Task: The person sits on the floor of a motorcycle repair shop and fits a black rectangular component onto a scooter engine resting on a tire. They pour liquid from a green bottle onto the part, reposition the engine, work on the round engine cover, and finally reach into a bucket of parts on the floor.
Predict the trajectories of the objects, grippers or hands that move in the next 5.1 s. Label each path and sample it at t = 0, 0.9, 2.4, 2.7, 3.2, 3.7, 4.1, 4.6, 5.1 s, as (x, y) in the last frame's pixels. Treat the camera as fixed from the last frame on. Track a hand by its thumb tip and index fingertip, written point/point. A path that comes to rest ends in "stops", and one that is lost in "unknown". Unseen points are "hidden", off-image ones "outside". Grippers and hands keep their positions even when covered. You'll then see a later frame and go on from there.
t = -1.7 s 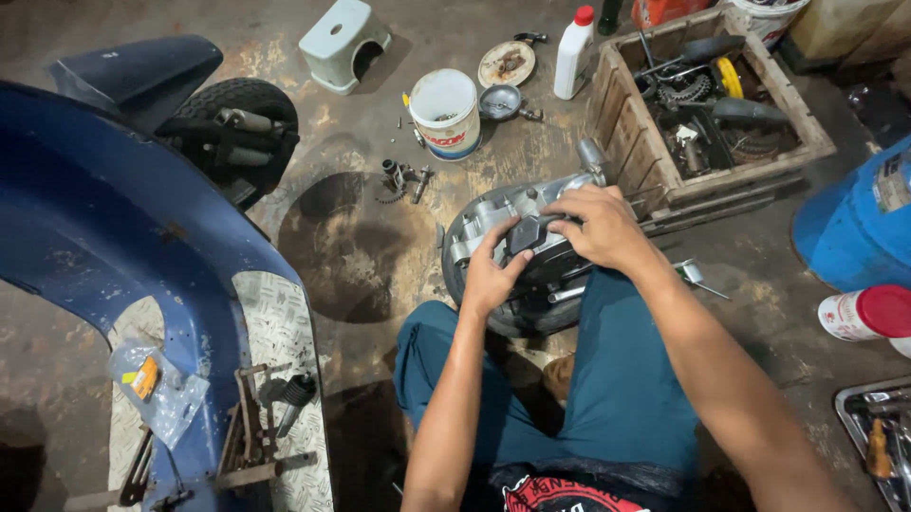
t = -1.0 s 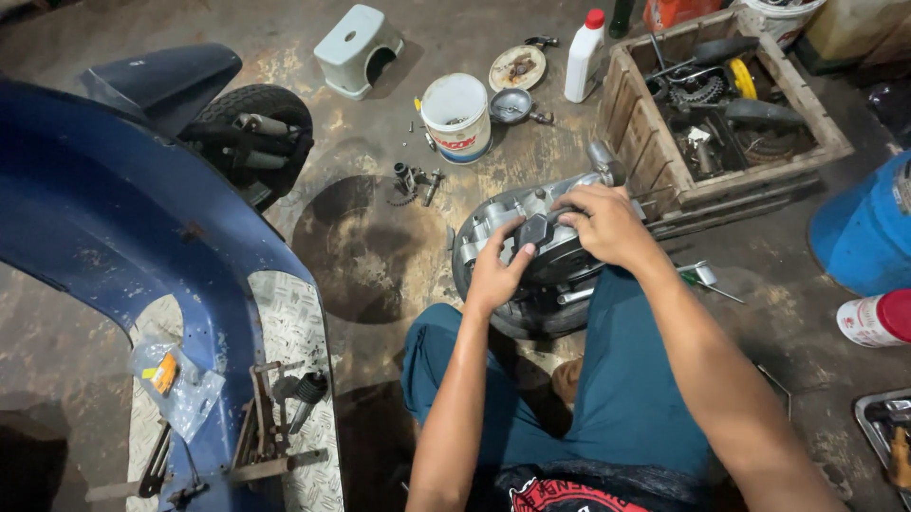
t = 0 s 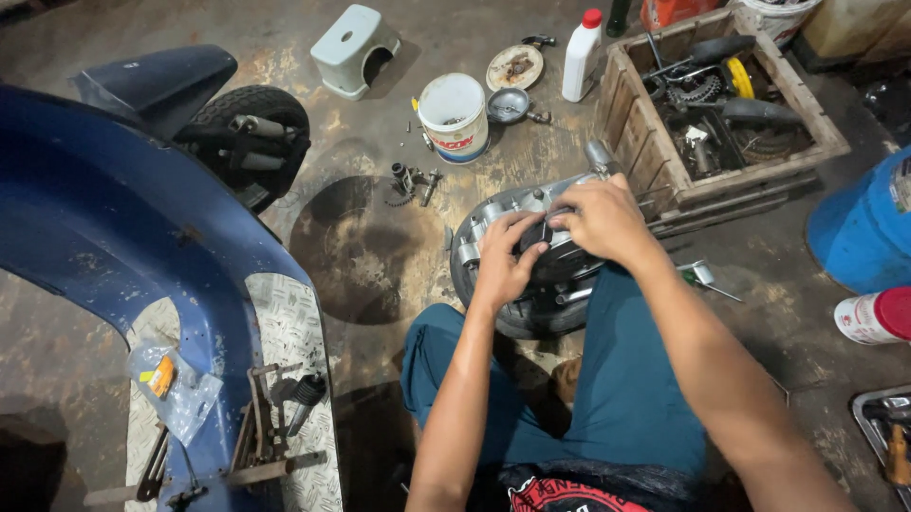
black rectangular component: (534, 235) (542, 223) (540, 237) (544, 241) (543, 245) (542, 245) (544, 251) (535, 244) (517, 224)
small dark rubber piece: hidden (602, 204) (600, 217) (611, 216) (615, 218) (606, 216) (594, 225) (604, 233) (678, 217)
left hand: (546, 248)/(538, 215) (555, 225)/(548, 205) (547, 238)/(535, 232) (537, 253)/(539, 231) (534, 267)/(543, 232) (537, 257)/(541, 235) (534, 234)/(531, 248) (527, 235)/(529, 235) (538, 231)/(513, 211)
right hand: (553, 225)/(553, 215) (592, 213)/(595, 196) (591, 227)/(597, 212) (602, 224)/(604, 211) (606, 223)/(611, 212) (598, 223)/(605, 211) (592, 228)/(591, 213) (597, 238)/(595, 223) (688, 216)/(685, 205)

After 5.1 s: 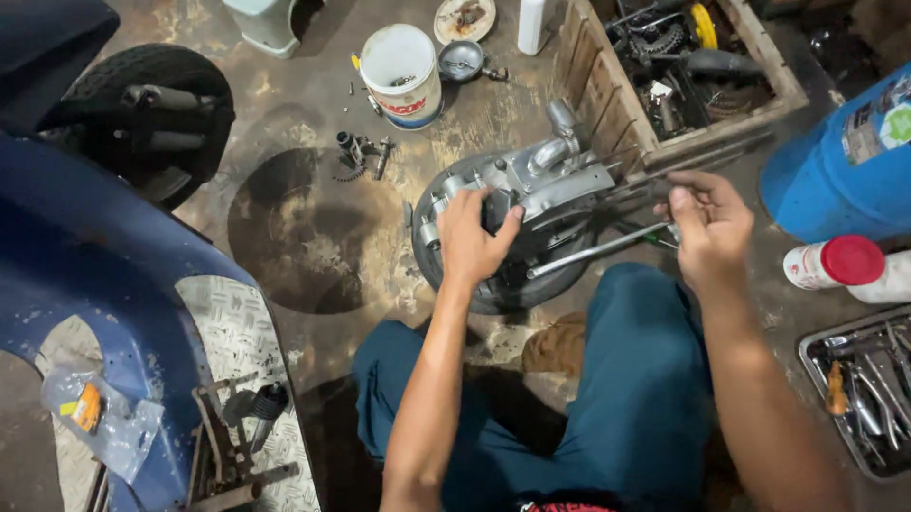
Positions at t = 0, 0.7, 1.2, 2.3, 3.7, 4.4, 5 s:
black rectangular component: (497, 209) (488, 197) (484, 185) (512, 144) hidden hidden hidden
silver scooter engine: (518, 205) (523, 195) (521, 190) (536, 152) stops
small dark rubber piece: (666, 189) (625, 220) (619, 227) (590, 196) hidden outside outside
left hand: (518, 212)/(489, 190) (505, 196)/(473, 176) (500, 187)/(461, 164) (604, 208)/(596, 175) unknown
right hand: (677, 189)/(673, 175) (641, 222)/(638, 209) (635, 230)/(630, 217) (606, 192)/(610, 181) unknown

